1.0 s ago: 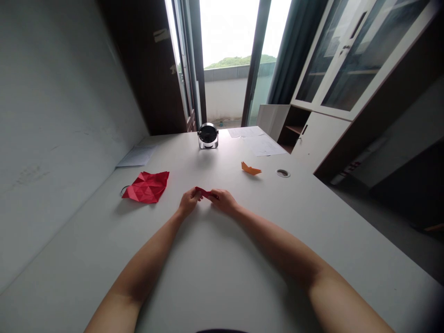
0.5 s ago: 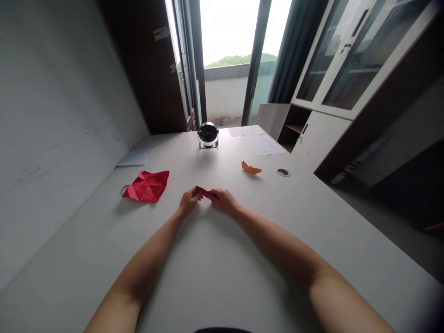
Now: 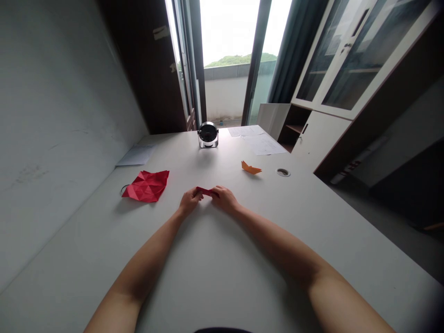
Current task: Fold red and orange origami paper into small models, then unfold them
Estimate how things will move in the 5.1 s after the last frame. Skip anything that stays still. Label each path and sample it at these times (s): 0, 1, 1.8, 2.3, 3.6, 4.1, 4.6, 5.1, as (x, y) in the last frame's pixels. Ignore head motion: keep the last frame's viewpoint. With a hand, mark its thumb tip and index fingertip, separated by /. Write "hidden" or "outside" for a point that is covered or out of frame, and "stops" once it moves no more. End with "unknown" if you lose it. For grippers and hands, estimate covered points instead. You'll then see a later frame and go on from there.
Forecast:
red origami boat: (205, 191) (205, 191) (202, 190) (205, 187) (206, 187) (206, 189) (234, 177) (247, 171)
left hand: (202, 193)/(204, 194) (199, 191)/(200, 194) (193, 189)/(194, 191) (193, 187)/(194, 190) (196, 188)/(196, 188) (197, 190)/(198, 189) stops
right hand: (212, 194)/(209, 195) (212, 195)/(209, 196) (212, 194)/(211, 195) (216, 186)/(216, 189) (218, 188)/(216, 187) (218, 191)/(216, 190) (243, 179)/(243, 179) (251, 175)/(254, 176)

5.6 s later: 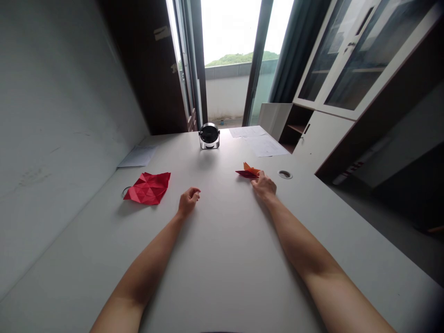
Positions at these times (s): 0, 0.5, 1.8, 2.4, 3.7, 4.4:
creased red origami paper: (148, 188) (148, 188) (148, 188) (147, 187) (205, 188) (209, 196)
left hand: (198, 193)/(201, 192) (199, 193)/(201, 193) (199, 194)/(202, 194) (166, 188)/(160, 182) (199, 201)/(198, 186) (196, 197)/(198, 190)
right hand: (254, 180)/(258, 175) (257, 179)/(258, 177) (257, 174)/(259, 177) (256, 173)/(257, 176) (222, 188)/(218, 187) (220, 200)/(217, 187)

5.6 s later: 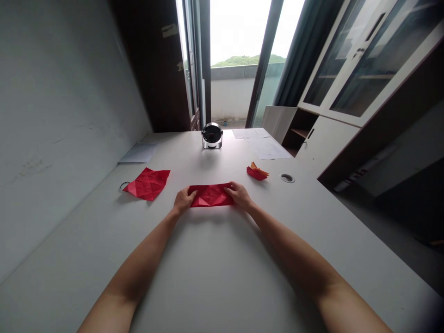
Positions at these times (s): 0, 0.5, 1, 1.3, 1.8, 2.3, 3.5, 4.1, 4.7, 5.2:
creased red origami paper: (211, 195) (214, 194) (217, 194) (221, 193) (224, 190) (221, 190) (209, 191) (207, 194) stops
left hand: (198, 191)/(198, 189) (198, 191)/(201, 188) (205, 198)/(208, 189) (210, 200)/(213, 188) (207, 197)/(211, 192) (209, 202)/(213, 191) (204, 197)/(206, 183) (203, 194)/(205, 191) (200, 192)/(202, 190) (198, 190)/(200, 191)
right hand: (225, 188)/(226, 189) (224, 189)/(225, 190) (227, 186)/(227, 186) (227, 185)/(227, 185) (228, 183)/(227, 184) (227, 182)/(228, 176) (218, 192)/(216, 193) (218, 195)/(216, 200) (218, 193)/(216, 196) (218, 195)/(216, 195)

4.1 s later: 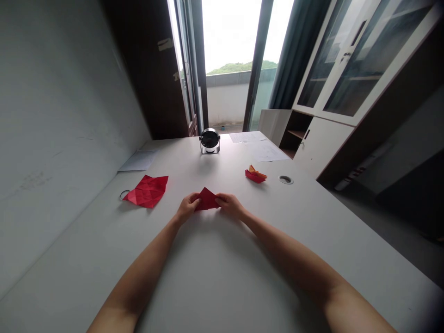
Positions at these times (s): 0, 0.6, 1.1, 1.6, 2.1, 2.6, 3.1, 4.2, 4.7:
left hand: (202, 200)/(205, 196) (200, 198)/(202, 196) (198, 196)/(199, 197) (197, 196)/(199, 193) (176, 192)/(178, 190) (179, 194)/(181, 193) (198, 202)/(197, 193) (198, 195)/(199, 187) (194, 200)/(196, 191)
right hand: (217, 200)/(216, 205) (217, 198)/(215, 201) (217, 199)/(215, 199) (220, 196)/(218, 196) (219, 198)/(217, 198) (220, 199)/(215, 198) (214, 191)/(211, 191) (207, 193)/(205, 190) (209, 198)/(201, 193)

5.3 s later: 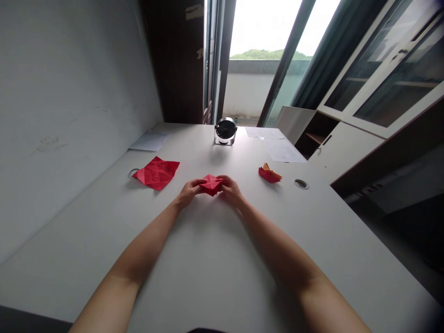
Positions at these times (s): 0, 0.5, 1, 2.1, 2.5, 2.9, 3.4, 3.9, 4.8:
creased red origami paper: (211, 185) (210, 184) (212, 189) (206, 202) (207, 199) (208, 193) (213, 178) (209, 185) (212, 188)
left hand: (205, 185)/(207, 181) (204, 186)/(207, 179) (205, 185)/(208, 181) (206, 185)/(206, 190) (206, 184)/(206, 188) (202, 181)/(202, 184) (199, 179)/(200, 181) (203, 184)/(204, 179) (207, 190)/(205, 193)
right hand: (221, 186)/(216, 180) (215, 188)/(213, 184) (218, 182)/(218, 185) (209, 193)/(210, 194) (211, 190)/(211, 192) (218, 181)/(218, 186) (220, 181)/(218, 175) (215, 186)/(214, 187) (216, 187)/(218, 192)

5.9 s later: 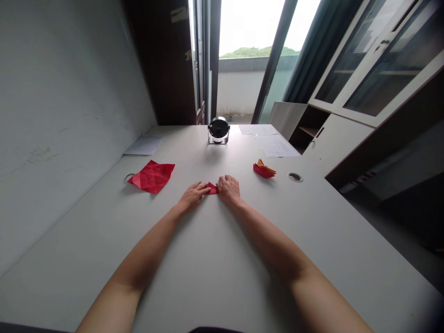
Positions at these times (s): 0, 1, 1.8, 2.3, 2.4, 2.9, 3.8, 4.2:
creased red origami paper: (212, 189) (210, 189) (209, 187) (203, 185) (203, 187) (203, 187) (207, 188) (207, 189)
left hand: (202, 195)/(212, 189) (208, 194)/(209, 190) (203, 190)/(207, 182) (196, 184)/(200, 178) (198, 184)/(200, 177) (200, 186)/(197, 172) (202, 191)/(202, 176) (202, 192)/(204, 176)
right hand: (218, 183)/(219, 181) (216, 183)/(214, 184) (209, 187)/(211, 174) (210, 186)/(207, 181) (210, 186)/(207, 183) (207, 184)/(206, 182) (211, 189)/(205, 180) (211, 190)/(205, 180)

